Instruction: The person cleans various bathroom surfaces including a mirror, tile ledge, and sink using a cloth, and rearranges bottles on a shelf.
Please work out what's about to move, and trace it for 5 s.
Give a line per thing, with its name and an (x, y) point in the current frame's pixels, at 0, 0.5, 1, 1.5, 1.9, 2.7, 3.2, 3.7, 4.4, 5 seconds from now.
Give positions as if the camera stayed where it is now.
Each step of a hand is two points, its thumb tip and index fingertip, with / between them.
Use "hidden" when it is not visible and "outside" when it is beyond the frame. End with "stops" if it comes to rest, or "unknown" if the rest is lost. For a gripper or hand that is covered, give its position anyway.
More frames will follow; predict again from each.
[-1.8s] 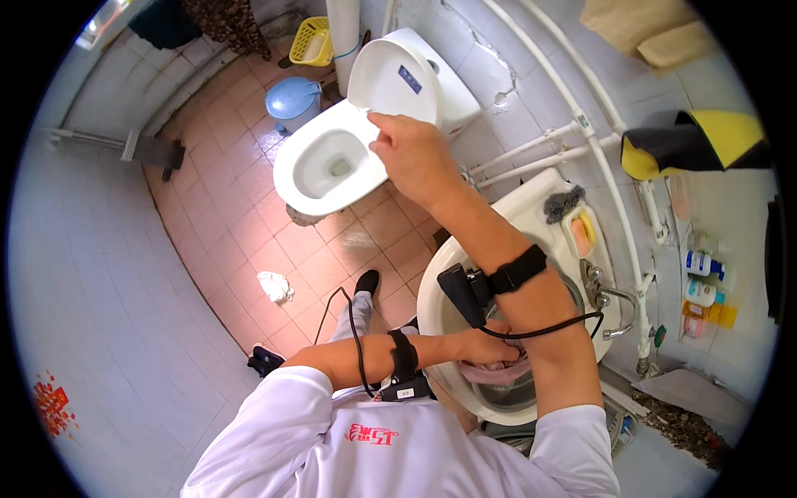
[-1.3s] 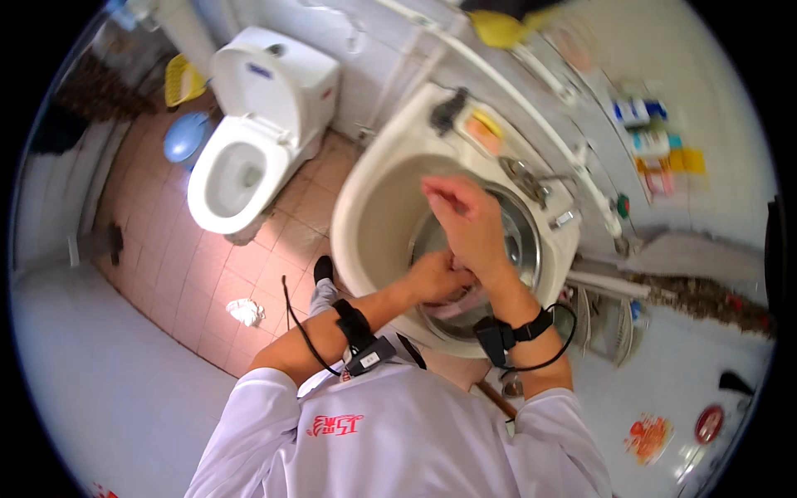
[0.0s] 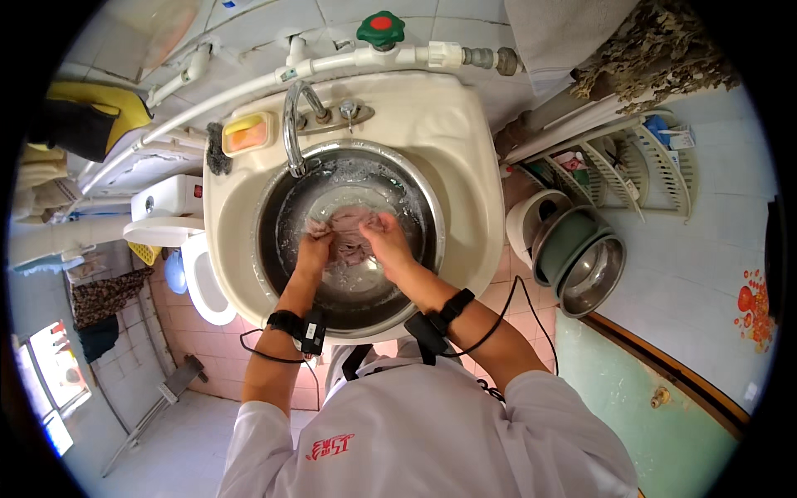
pink cleaning cloth: (349, 233) (309, 228) (326, 226) (347, 218) (340, 218) (377, 109) (373, 109) (361, 101) (357, 125) (423, 135)
left hand: (312, 241)/(309, 231) (295, 236)/(312, 225) (334, 238)/(325, 222) (333, 226)/(336, 226) (314, 215)/(330, 221) (343, 226)/(345, 220) (333, 229)/(334, 225) (309, 243)/(312, 238) (301, 243)/(304, 239) (294, 246)/(297, 240)
right hand: (347, 235)/(353, 228) (297, 258)/(306, 246) (343, 218)/(318, 227) (341, 213)/(319, 227) (324, 226)/(317, 242) (377, 123)/(368, 108) (384, 120)/(375, 106) (371, 113)/(354, 98) (375, 134)/(354, 124) (430, 158)/(416, 144)

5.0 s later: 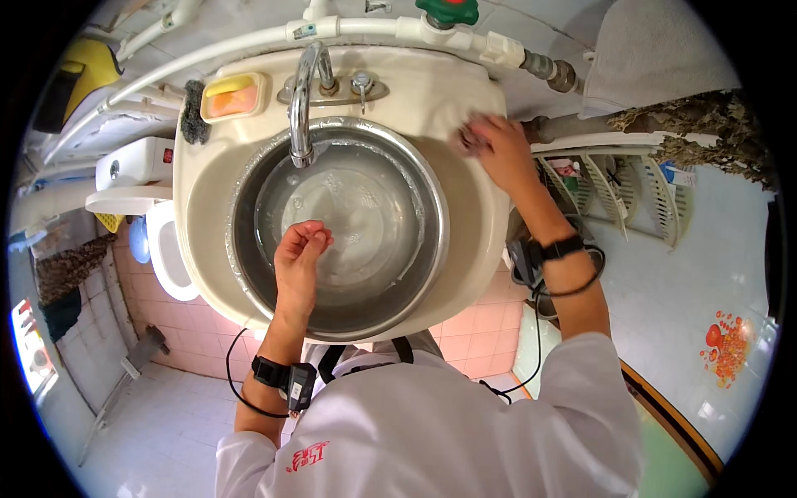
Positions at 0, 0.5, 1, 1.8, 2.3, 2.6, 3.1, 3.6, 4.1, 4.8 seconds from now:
pink cleaning cloth: (472, 134) (487, 193) (389, 275) (153, 256) (220, 333) (294, 352) (485, 325) (345, 257) (340, 230) (305, 241)
left hand: (306, 244)/(309, 236) (307, 245)/(310, 236) (257, 276)/(259, 265) (133, 312)/(134, 303) (139, 326)/(139, 316) (189, 359)/(188, 349) (268, 370)/(268, 360) (314, 276)/(315, 254) (309, 248)/(305, 235) (252, 258)/(244, 245)
right hand: (474, 161)/(462, 142) (481, 212)/(470, 202) (389, 310)/(383, 278) (161, 274)/(149, 263) (220, 365)/(221, 357) (295, 384)/(292, 373) (459, 345)/(454, 335) (336, 291)/(359, 245) (351, 266)/(365, 254) (355, 264)/(350, 243)

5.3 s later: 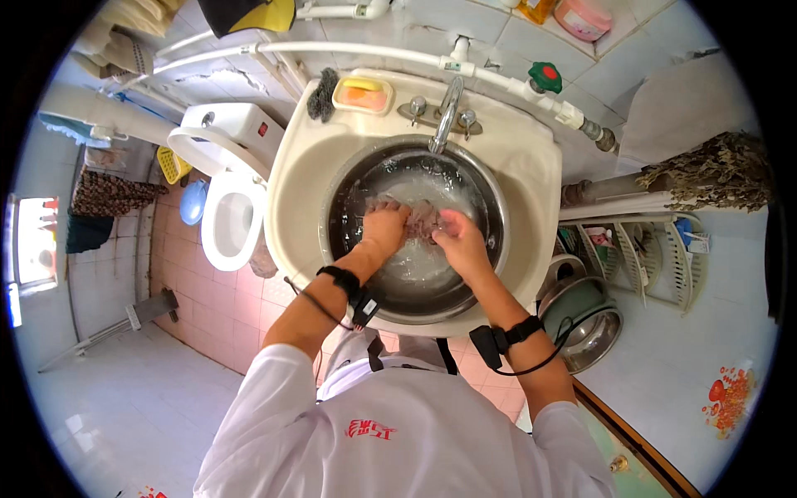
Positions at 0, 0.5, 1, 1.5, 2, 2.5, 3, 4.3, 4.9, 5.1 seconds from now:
pink cleaning cloth: (418, 219) (408, 233) (424, 226) (407, 229) (427, 229) (432, 222) (429, 225) (422, 230) (431, 231) (432, 222)
left hand: (395, 240)/(394, 223) (435, 261)/(425, 261) (402, 237)/(404, 235) (369, 219)/(364, 216) (403, 220)/(399, 229) (435, 245)/(434, 245) (413, 239)/(418, 235) (414, 243)/(418, 236) (417, 239)/(420, 240) (418, 230)/(416, 232)
right hand: (418, 247)/(423, 227) (430, 233)/(401, 224) (439, 228)/(418, 237) (422, 224)/(405, 224) (423, 225)/(407, 222) (430, 226)/(410, 226) (440, 218)/(417, 223) (429, 233)/(403, 237) (443, 221)/(422, 227) (423, 220)/(406, 224)

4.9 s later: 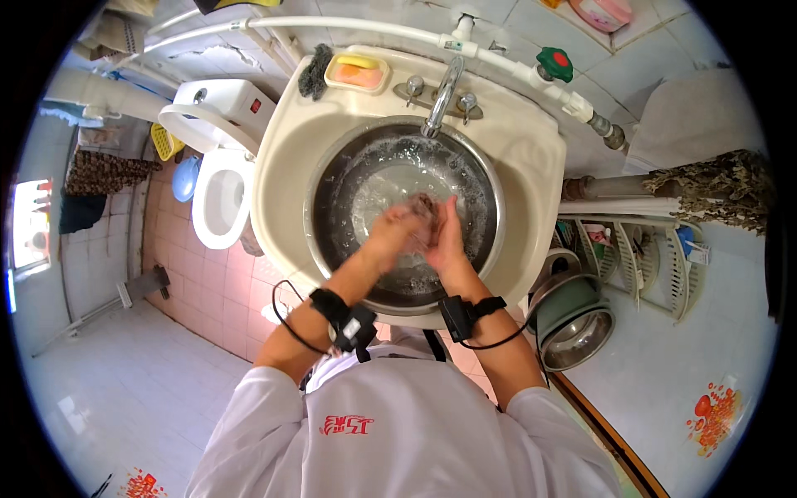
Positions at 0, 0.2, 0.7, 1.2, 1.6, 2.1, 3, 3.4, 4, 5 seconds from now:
pink cleaning cloth: (422, 218) (424, 208) (422, 215) (410, 210) (421, 209) (413, 215) (425, 209) (407, 210) (423, 213) (432, 235)
left hand: (406, 226)/(410, 227) (408, 216)/(406, 218) (416, 218)/(420, 229) (384, 199)/(375, 201) (436, 235)/(435, 242) (387, 220)/(393, 215) (433, 228)/(430, 230) (368, 209)/(362, 206) (407, 256)/(403, 234) (423, 238)/(420, 225)
right hand: (436, 207)/(413, 212) (415, 205)/(395, 209) (432, 210)/(408, 212) (416, 207)/(405, 202) (429, 213)/(409, 208) (432, 209)/(414, 211) (433, 203)/(407, 210) (422, 202)/(420, 202) (439, 207)/(431, 204) (396, 269)/(392, 252)

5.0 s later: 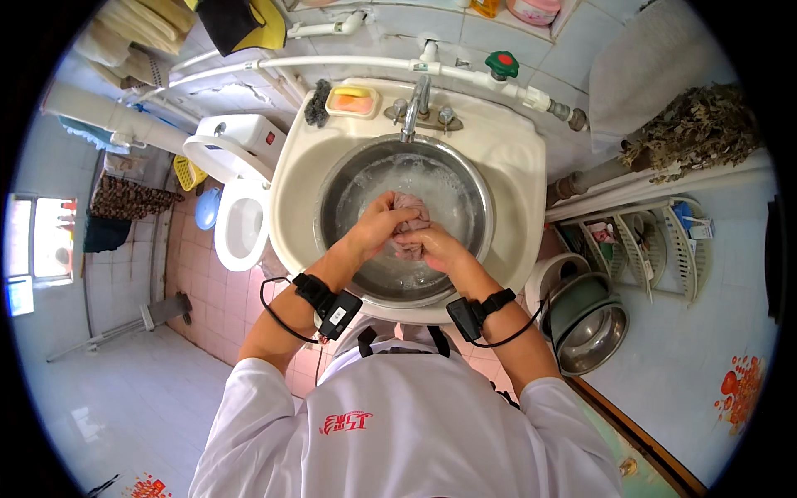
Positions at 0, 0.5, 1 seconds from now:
pink cleaning cloth: (410, 222) (392, 218) (376, 228)
left hand: (400, 222)/(399, 214) (349, 232)/(357, 198) (349, 247)/(358, 228)
right hand: (382, 252)/(379, 240) (373, 240)/(379, 246) (353, 257)/(357, 250)

